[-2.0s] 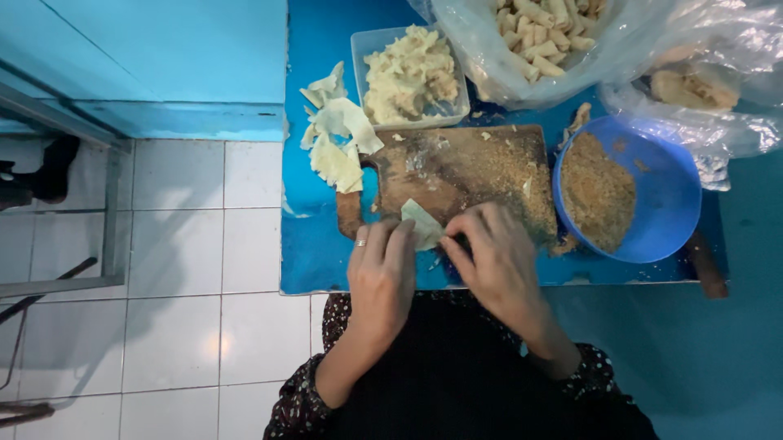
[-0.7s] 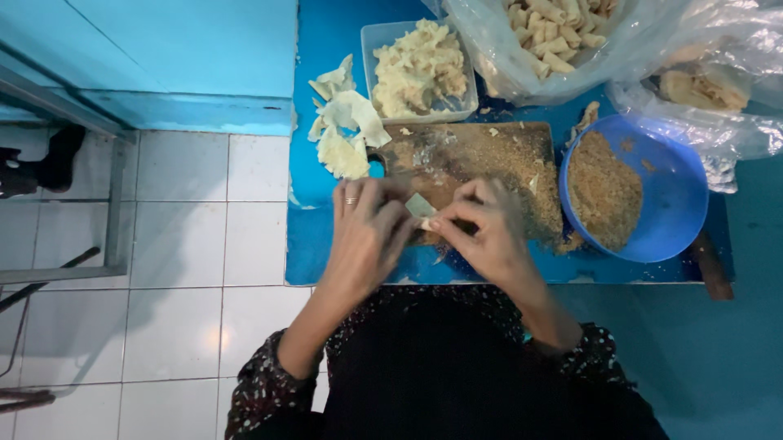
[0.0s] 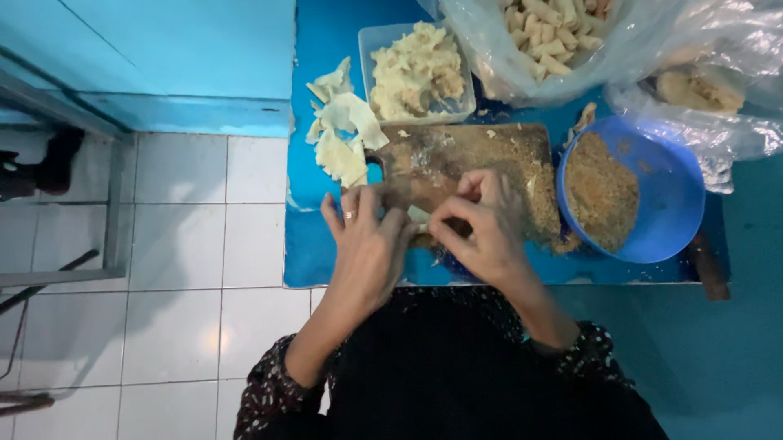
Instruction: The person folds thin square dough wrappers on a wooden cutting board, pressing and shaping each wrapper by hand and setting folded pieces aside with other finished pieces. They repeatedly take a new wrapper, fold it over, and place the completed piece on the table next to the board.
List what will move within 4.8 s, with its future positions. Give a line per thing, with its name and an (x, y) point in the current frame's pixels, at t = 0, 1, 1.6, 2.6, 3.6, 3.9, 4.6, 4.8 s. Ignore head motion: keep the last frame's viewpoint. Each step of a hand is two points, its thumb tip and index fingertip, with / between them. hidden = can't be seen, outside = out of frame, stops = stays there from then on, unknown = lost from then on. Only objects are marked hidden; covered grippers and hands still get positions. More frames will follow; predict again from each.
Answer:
small rolled dough wrapper: (420, 220) (415, 198) (408, 230) (412, 229) (406, 227) (411, 224) stops
left hand: (410, 229)/(402, 223) (342, 226)/(331, 196) (407, 244)/(404, 217) (399, 242)/(397, 234) (404, 237)/(399, 228) (406, 236)/(399, 232) (407, 239)/(400, 232) (403, 232)/(395, 225)
right hand: (431, 230)/(439, 219) (414, 173)/(430, 162) (415, 237)/(413, 227) (440, 149)/(446, 123) (411, 232)/(406, 197) (413, 212)/(404, 179) (457, 216)/(437, 200) (417, 238)/(414, 218)

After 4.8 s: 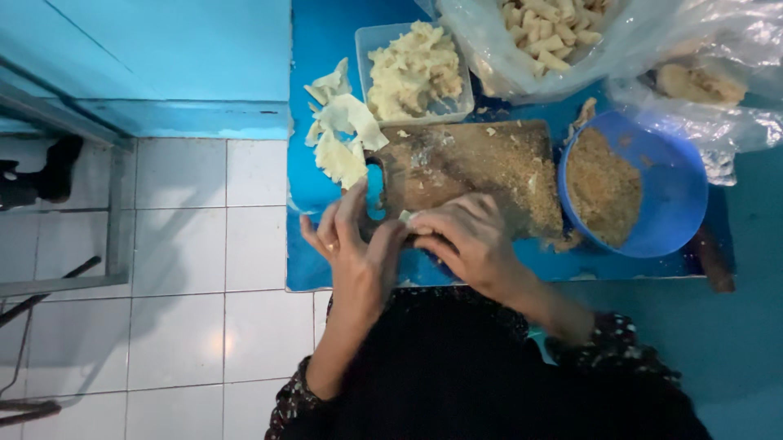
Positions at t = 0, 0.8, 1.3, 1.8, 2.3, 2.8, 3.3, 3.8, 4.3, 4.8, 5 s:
small rolled dough wrapper: (412, 221) (409, 208) (436, 101) stops
stack of square dough wrappers: (700, 84) (700, 84) (700, 84) (700, 84) (700, 84) (700, 84) (700, 84) (688, 83) (707, 67) (692, 89) (709, 80)
left hand: (405, 233)/(397, 226) (355, 223)/(347, 215) (342, 218)/(332, 209) (340, 219)/(332, 213) (346, 220)/(335, 214) (341, 223)/(332, 216) (330, 220)/(316, 214) (346, 221)/(333, 211) (353, 216)/(342, 211) stops
right hand: (419, 238)/(416, 218) (414, 203)/(406, 168) (459, 174)/(458, 143) (542, 236)/(571, 178) (449, 158)/(444, 111) (519, 158)/(516, 141) (612, 114)/(637, 95) (632, 73)/(619, 71) (724, 50)/(713, 49) (677, 83)/(699, 57) (687, 100)/(757, 42)

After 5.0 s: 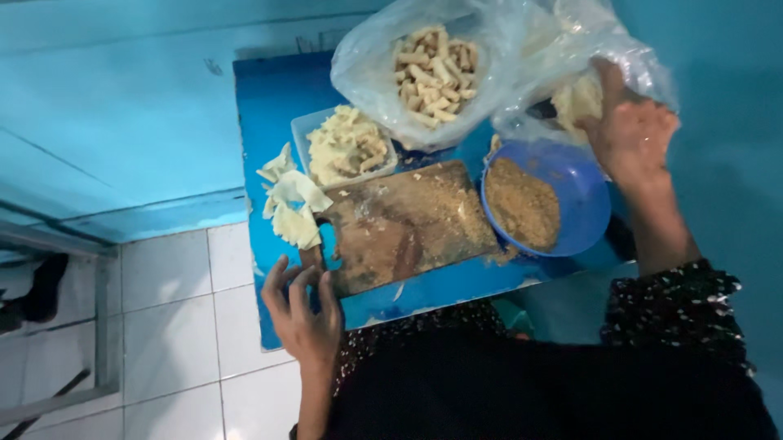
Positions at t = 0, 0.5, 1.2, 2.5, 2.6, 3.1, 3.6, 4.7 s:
stack of square dough wrappers: (579, 105) (368, 262) (438, 263) (374, 270) (364, 280) (309, 289) (297, 290) (297, 290)
left hand: (325, 275)/(313, 270) (364, 296)/(335, 269) (355, 295)/(332, 257) (366, 276)/(360, 244) (354, 284)/(343, 254) (338, 280)/(308, 253) (357, 279)/(343, 257) (367, 264)/(362, 248)
right hand: (580, 121)/(611, 70) (376, 260)/(365, 230) (452, 292)/(432, 271) (402, 258)/(400, 236) (418, 239)/(415, 216) (431, 244)/(420, 222) (438, 223)/(426, 206) (419, 229)/(426, 203)

